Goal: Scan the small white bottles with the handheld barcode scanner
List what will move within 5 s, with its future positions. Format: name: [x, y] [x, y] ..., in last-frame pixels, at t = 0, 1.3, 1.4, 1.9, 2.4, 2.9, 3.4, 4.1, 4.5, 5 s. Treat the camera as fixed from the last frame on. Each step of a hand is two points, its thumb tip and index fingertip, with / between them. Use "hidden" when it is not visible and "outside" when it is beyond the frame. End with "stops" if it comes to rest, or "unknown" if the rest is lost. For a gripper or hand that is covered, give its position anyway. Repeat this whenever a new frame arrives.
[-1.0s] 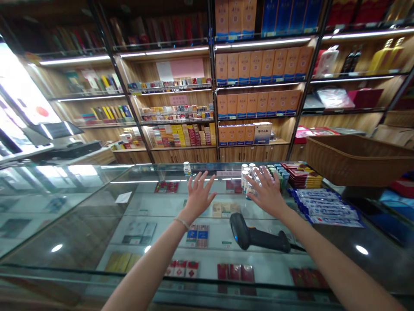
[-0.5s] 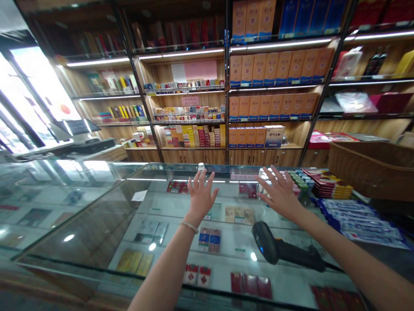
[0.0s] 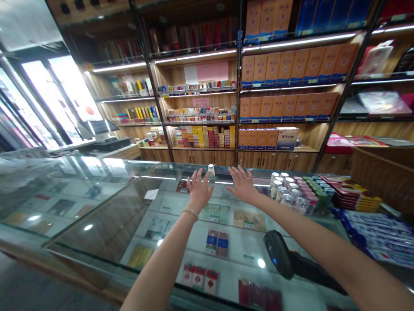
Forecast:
small white bottle: [212, 173] [212, 173] [213, 175] [226, 189] [242, 185] [284, 189] [295, 196] [287, 200] stops
left hand: [211, 186]/[208, 172] [209, 180]/[210, 177] [210, 181]/[210, 179] [222, 194]/[221, 194] [233, 188]/[234, 187] [266, 191]/[266, 188] [276, 204]/[275, 191] [270, 206]/[267, 196] stops
right hand: [228, 186]/[229, 170] [213, 183]/[215, 175] [215, 185]/[216, 177] [229, 195]/[229, 195] [242, 189]/[242, 190] [279, 195]/[279, 189] [284, 200]/[287, 193] [286, 201]/[290, 184] [289, 200]/[288, 196] [289, 205]/[285, 194]

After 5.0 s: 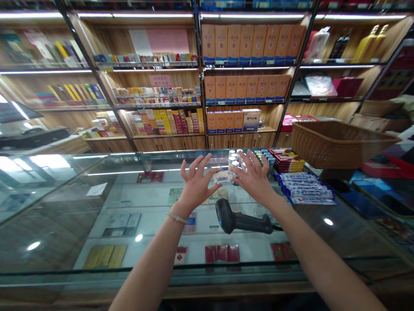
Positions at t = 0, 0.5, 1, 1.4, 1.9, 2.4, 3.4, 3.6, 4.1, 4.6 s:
small white bottle: [223, 177] [213, 172] [209, 172] [209, 172] [210, 172] [209, 173] [211, 172] [213, 171] [216, 173] [217, 171]
black handheld barcode scanner: [239, 220] [239, 220] [236, 215] [241, 191] [239, 196] [240, 192] [235, 221] stops
left hand: [220, 184]/[218, 172] [211, 179]/[206, 171] [208, 178]/[204, 171] [206, 178]/[203, 170] [206, 178]/[203, 171] [206, 178]/[203, 171] [209, 178]/[204, 170] [211, 178]/[206, 169] [213, 178]/[210, 170] [213, 177]/[210, 168]
right hand: [235, 179]/[231, 170] [227, 196]/[225, 177] [234, 225]/[233, 212] [238, 203]/[232, 188] [241, 213]/[236, 196] [243, 206]/[239, 193] [228, 233]/[229, 209] [230, 177]/[232, 171] [225, 165]/[227, 168] [222, 168]/[221, 163]

